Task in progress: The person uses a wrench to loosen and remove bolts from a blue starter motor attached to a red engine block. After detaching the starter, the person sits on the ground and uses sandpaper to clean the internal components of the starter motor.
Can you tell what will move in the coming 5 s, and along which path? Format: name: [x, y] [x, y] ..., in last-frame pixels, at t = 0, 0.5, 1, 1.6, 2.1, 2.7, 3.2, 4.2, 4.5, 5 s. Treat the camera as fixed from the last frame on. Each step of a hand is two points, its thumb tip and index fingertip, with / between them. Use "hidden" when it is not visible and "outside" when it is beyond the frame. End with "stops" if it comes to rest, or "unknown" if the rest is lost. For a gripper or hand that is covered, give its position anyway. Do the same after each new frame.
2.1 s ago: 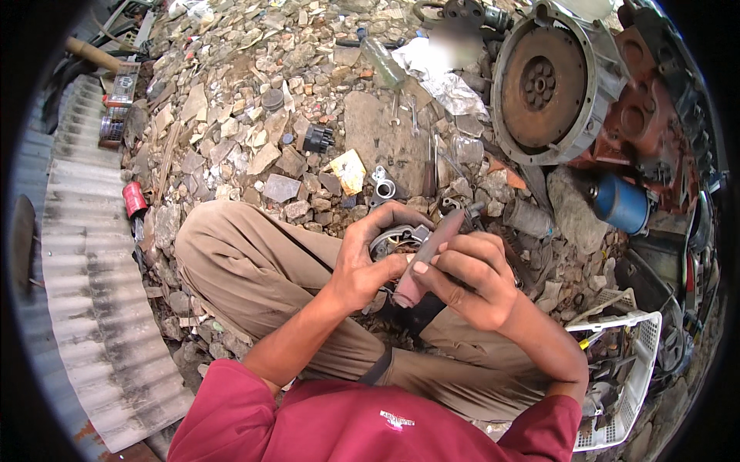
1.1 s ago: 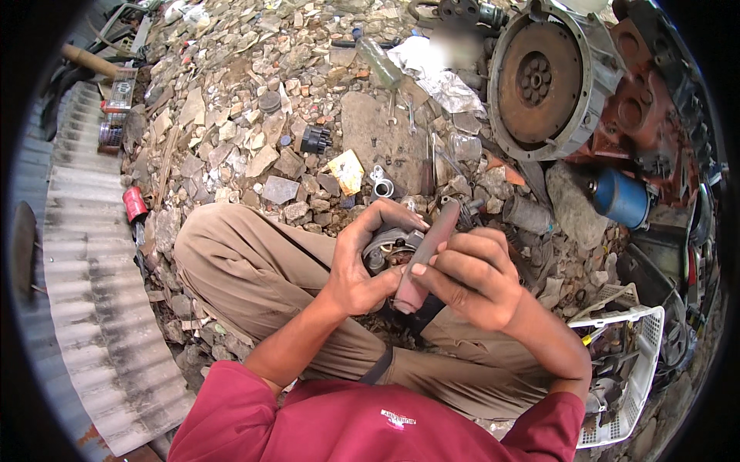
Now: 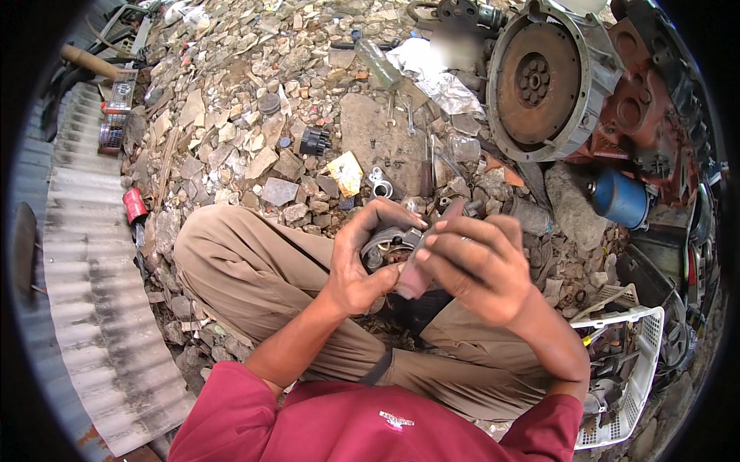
round metal distributor assembly: [393, 255] [399, 256] [394, 244] [388, 242] [380, 240] [380, 237] [384, 243] [369, 237] [365, 230] [377, 222]
folded reddish-brown sandpaper: [425, 254] [432, 240] [410, 270] [432, 253] [408, 238] [407, 238] [414, 230] [458, 198] [418, 210] [432, 203]
left hand: [403, 270]/[411, 223] [409, 264]/[414, 222] [405, 256]/[413, 219] [403, 245]/[391, 209] [392, 246]/[384, 209] [392, 241]/[384, 206] [395, 246]/[387, 211] [379, 239]/[371, 195] [348, 211]/[367, 180] [362, 195]/[380, 177]
right hand: [448, 274]/[437, 246] [456, 256]/[444, 226] [440, 272]/[426, 251] [434, 223]/[437, 204] [412, 209]/[420, 192] [415, 203]/[423, 190] [419, 198]/[423, 189] [459, 177]/[463, 141] [391, 231]/[403, 175] [407, 218]/[416, 172]

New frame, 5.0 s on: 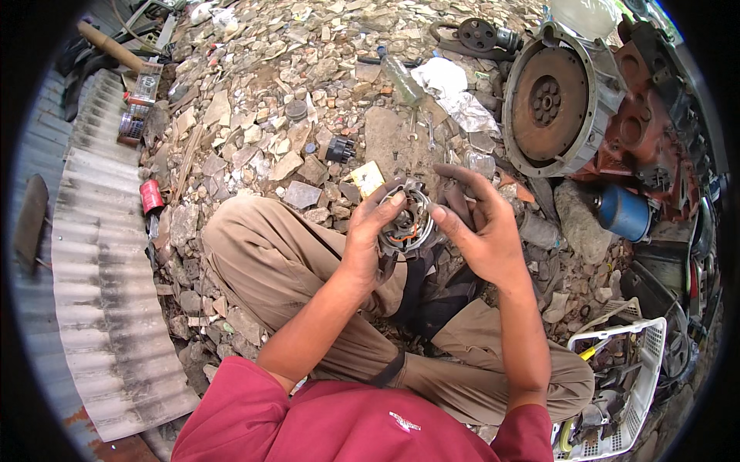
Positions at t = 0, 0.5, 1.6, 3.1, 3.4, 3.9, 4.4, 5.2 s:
round metal distributor assembly: [405, 222] [420, 241] [414, 238] [425, 262] [417, 248] [429, 274] [441, 286] [429, 297]
folded reddish-brown sandpaper: [457, 204] [458, 215] [484, 180] [452, 217] [489, 228] [492, 229] [499, 228] [453, 250]
left hand: [394, 195]/[408, 182] [393, 185]/[427, 206] [412, 201]/[427, 203] [442, 236]/[445, 227] [428, 219]/[432, 216] [449, 247]/[447, 240] [454, 258]/[454, 251] [445, 265]/[454, 261]
right hand: [435, 216]/[443, 177] [432, 230]/[443, 198] [479, 187]/[476, 163] [474, 250]/[460, 209] [504, 245]/[502, 218] [499, 244]/[500, 225] [502, 244]/[499, 233] [467, 272]/[470, 247]

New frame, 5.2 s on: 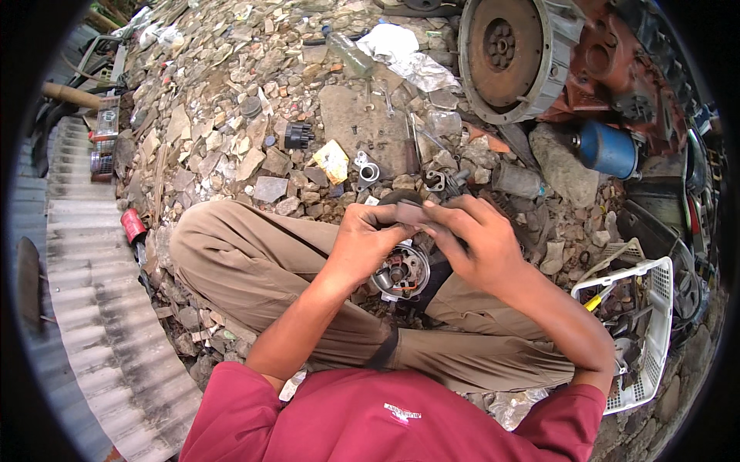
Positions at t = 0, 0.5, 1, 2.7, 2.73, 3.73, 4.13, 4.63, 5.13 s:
round metal distributor assembly: [401, 269] [400, 266] [396, 267] [403, 216] [403, 216] [424, 220] [425, 262] [437, 283] [435, 286]
folded reddish-brown sandpaper: [414, 215] [436, 198] [446, 205] [455, 206] [454, 205] [480, 210] [481, 197] [444, 223] [439, 229]
left hand: [412, 232]/[422, 226] [417, 220]/[421, 215] [412, 223]/[413, 221] [376, 174]/[385, 166] [374, 176]/[385, 167] [444, 218]/[418, 180] [412, 219]/[432, 223] [438, 236]/[450, 246] [436, 239]/[450, 248]
right hand: [435, 237]/[432, 209] [451, 209]/[457, 187] [458, 215]/[462, 197] [426, 217]/[434, 209] [428, 214]/[433, 209] [454, 218]/[450, 217] [483, 198]/[474, 199] [450, 234]/[459, 218] [449, 240]/[456, 225]

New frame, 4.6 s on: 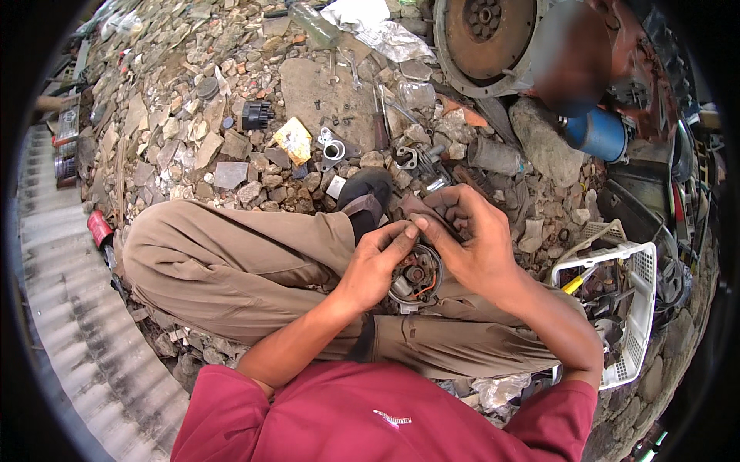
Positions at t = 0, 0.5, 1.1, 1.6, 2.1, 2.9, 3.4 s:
folded reddish-brown sandpaper: [421, 211] [415, 218] [432, 211] [404, 218] [435, 209] [420, 210] [432, 212]
right hand: [427, 223]/[437, 205] [426, 230]/[434, 213] [447, 225]/[445, 204] [434, 227]/[434, 207] [449, 223]/[452, 204] [442, 225]/[444, 205] [448, 223]/[449, 206]

